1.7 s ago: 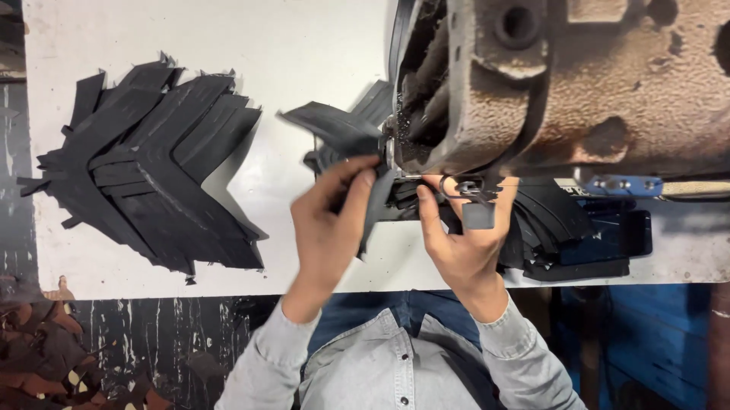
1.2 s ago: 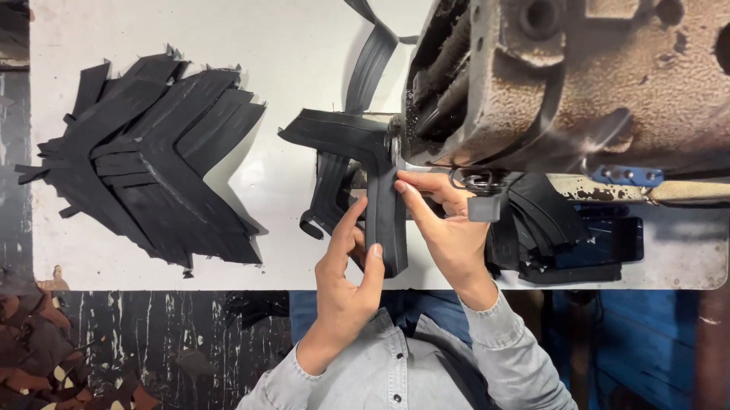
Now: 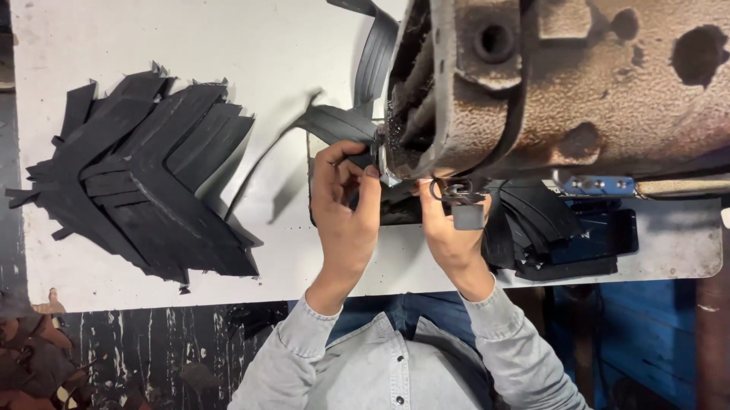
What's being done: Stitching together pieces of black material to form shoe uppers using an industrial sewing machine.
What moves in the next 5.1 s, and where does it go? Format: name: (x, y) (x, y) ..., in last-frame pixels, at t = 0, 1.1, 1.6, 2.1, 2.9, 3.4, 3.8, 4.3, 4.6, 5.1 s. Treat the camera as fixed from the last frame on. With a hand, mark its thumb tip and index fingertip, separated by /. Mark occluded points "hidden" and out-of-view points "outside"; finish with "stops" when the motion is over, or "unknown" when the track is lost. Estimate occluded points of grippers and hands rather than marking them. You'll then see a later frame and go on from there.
black V-shaped upper piece: (348, 131) (316, 90) stops
black V-shaped upper piece: hidden (383, 252) (376, 256) (382, 226) (383, 201) (381, 197) (377, 120) (346, 98) stops
black V-shaped upper piece: hidden hidden hidden hidden hidden hidden (508, 210) (394, 258) (372, 270) (369, 262)
left hand: (375, 170)/(361, 149) (379, 211)/(367, 168) (372, 198)/(362, 160) (374, 230)/(367, 189) (367, 165)/(371, 140) (372, 239)/(367, 200) (375, 192)/(369, 160) (382, 244)/(379, 237) (365, 234)/(365, 205) (364, 203)/(359, 174)
right hand: (428, 179)/(428, 178) (385, 280)/(392, 266) (396, 279)/(397, 263) (413, 230)/(411, 214) (400, 218)/(413, 186) (402, 230)/(411, 189) (476, 211)/(517, 184) (391, 310)/(396, 297) (379, 312)/(387, 295) (388, 287)/(389, 277)

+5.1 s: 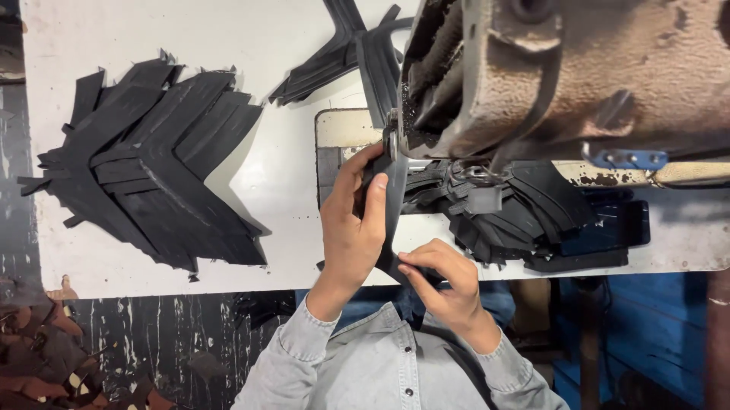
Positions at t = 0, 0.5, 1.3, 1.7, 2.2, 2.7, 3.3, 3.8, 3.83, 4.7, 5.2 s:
black V-shaped upper piece: (390, 239) (394, 231) (396, 205) (396, 185) (402, 161) (395, 173) (388, 118) (384, 64) (384, 64) (393, 216) (395, 208)
left hand: (383, 180)/(378, 149) (390, 196)/(384, 152) (386, 216)/(372, 173) (387, 197)/(371, 155) (380, 159)/(373, 121) (386, 205)/(371, 161) (383, 182)/(374, 145) (382, 115)/(376, 81) (384, 105)/(380, 69) (381, 207)/(363, 157) (389, 246)/(370, 201)
right hand: (404, 268)/(406, 257) (413, 261)/(414, 247) (431, 216)/(426, 199) (432, 191)/(427, 172) (437, 172)/(431, 153) (415, 185)/(416, 164) (417, 179)/(417, 166) (435, 178)/(439, 160) (433, 181)/(441, 154) (416, 181)/(418, 159) (414, 182)/(410, 166)

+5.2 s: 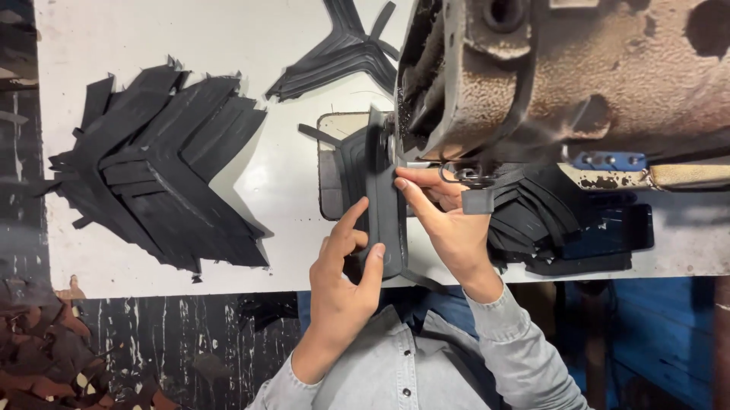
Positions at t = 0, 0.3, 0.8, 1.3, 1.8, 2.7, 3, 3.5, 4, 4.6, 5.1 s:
black V-shaped upper piece: (386, 211) (386, 181) (386, 134) (366, 117) (367, 153) (378, 127) (352, 101) (361, 121) (378, 29) stops
black V-shaped upper piece: hidden hidden hidden hidden hidden hidden hidden hidden (403, 210) (393, 232) (399, 197)
left hand: (380, 249)/(361, 204) (377, 223)/(361, 189) (374, 155)/(369, 112) (369, 145)/(373, 126) (373, 221)/(359, 181) (372, 166)/(361, 123) (377, 147)/(364, 123) (370, 148)/(382, 96) (392, 177)/(382, 133) (380, 180)/(372, 138) (383, 210)/(377, 168)
right hand: (405, 185)/(402, 169) (407, 182)/(403, 165) (408, 181)/(406, 171) (433, 168)/(434, 157) (401, 184)/(400, 166) (404, 180)/(400, 168) (445, 160)/(448, 171) (461, 175)/(461, 153) (401, 226)/(422, 195) (411, 250)/(414, 239) (429, 202)/(430, 188)

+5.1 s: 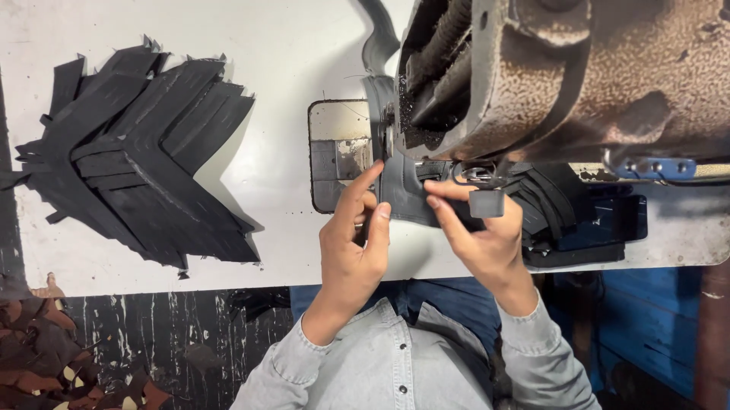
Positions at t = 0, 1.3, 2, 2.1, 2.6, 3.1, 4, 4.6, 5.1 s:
black V-shaped upper piece: (405, 199) (396, 171) (379, 63) stops
black V-shaped upper piece: hidden hidden (530, 190) (454, 230) (385, 243) (389, 244) (398, 169) (385, 181) (384, 124)
left hand: (385, 209)/(378, 165) (377, 220)/(375, 181) (377, 163)/(378, 140) (384, 196)/(386, 185) (373, 197)/(375, 169) (374, 195)/(365, 157) (380, 182)/(369, 149) (376, 222)/(365, 180) (379, 193)/(371, 163)
right hand: (433, 200)/(434, 186) (431, 199)/(446, 165) (516, 205)/(524, 206) (459, 244)/(463, 247) (391, 281)/(397, 270) (414, 257)/(413, 248) (437, 176)/(433, 164) (411, 180)/(413, 160) (414, 181)/(415, 165)

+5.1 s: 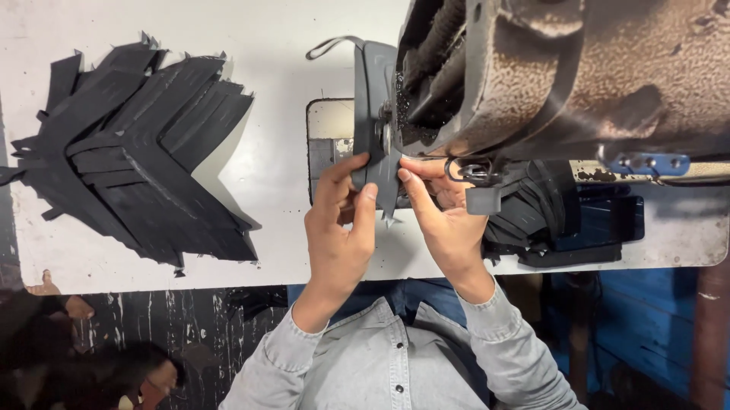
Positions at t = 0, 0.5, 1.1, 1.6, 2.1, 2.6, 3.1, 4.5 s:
black V-shaped upper piece: (376, 120) (362, 72) (338, 168) (370, 209) (376, 201) (372, 169) (367, 128) (371, 155)
left hand: (371, 190)/(364, 159) (346, 122)/(326, 89) (309, 164)/(316, 144) (360, 234)/(342, 188) (371, 249)/(352, 204) (365, 185)/(353, 135) (366, 138)/(357, 90) (366, 227)/(347, 170)
right hand: (406, 178)/(407, 162) (430, 179)/(426, 165) (421, 195)/(423, 164) (390, 181)/(390, 161) (396, 178)/(393, 163) (397, 178)/(395, 161) (411, 179)/(398, 158) (396, 178)/(393, 161)

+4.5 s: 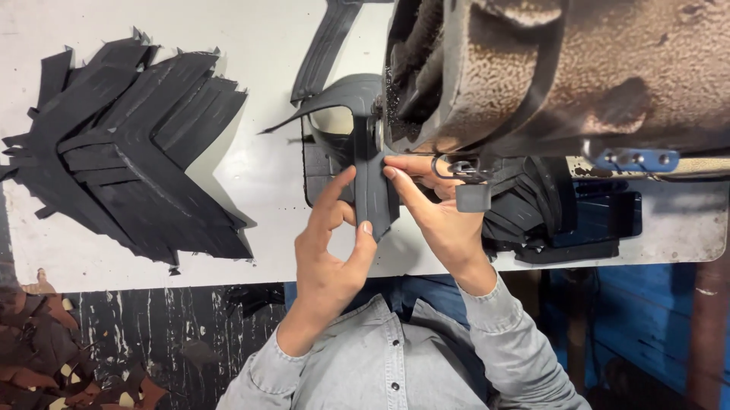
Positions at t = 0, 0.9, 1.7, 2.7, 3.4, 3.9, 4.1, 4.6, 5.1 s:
black V-shaped upper piece: (331, 28) (313, 34) hidden hidden hidden hidden hidden hidden hidden
black V-shaped upper piece: (371, 154) (341, 93) (374, 38) (374, 38) hidden hidden hidden hidden hidden
black V-shaped upper piece: hidden hidden (395, 190) (389, 220) (387, 168) (388, 186) (387, 175) (375, 105) (370, 61)
black V-shaped upper piece: hidden hidden hidden hidden hidden hidden hidden (524, 178) (502, 205)
left hand: (366, 227)/(347, 169) (365, 135)/(359, 109) (372, 154)/(371, 114) (372, 203)/(365, 163) (366, 168)/(364, 140) (364, 158)/(359, 123) (373, 215)/(367, 176) (371, 173)/(367, 140) (369, 164)/(370, 152)
right hand: (396, 178)/(393, 160) (383, 69)/(369, 55) (395, 206)/(425, 177) (409, 229)/(413, 212) (418, 169)/(430, 170) (396, 201)/(412, 162) (397, 204)/(415, 162) (545, 162)/(571, 138) (496, 228)/(508, 219)

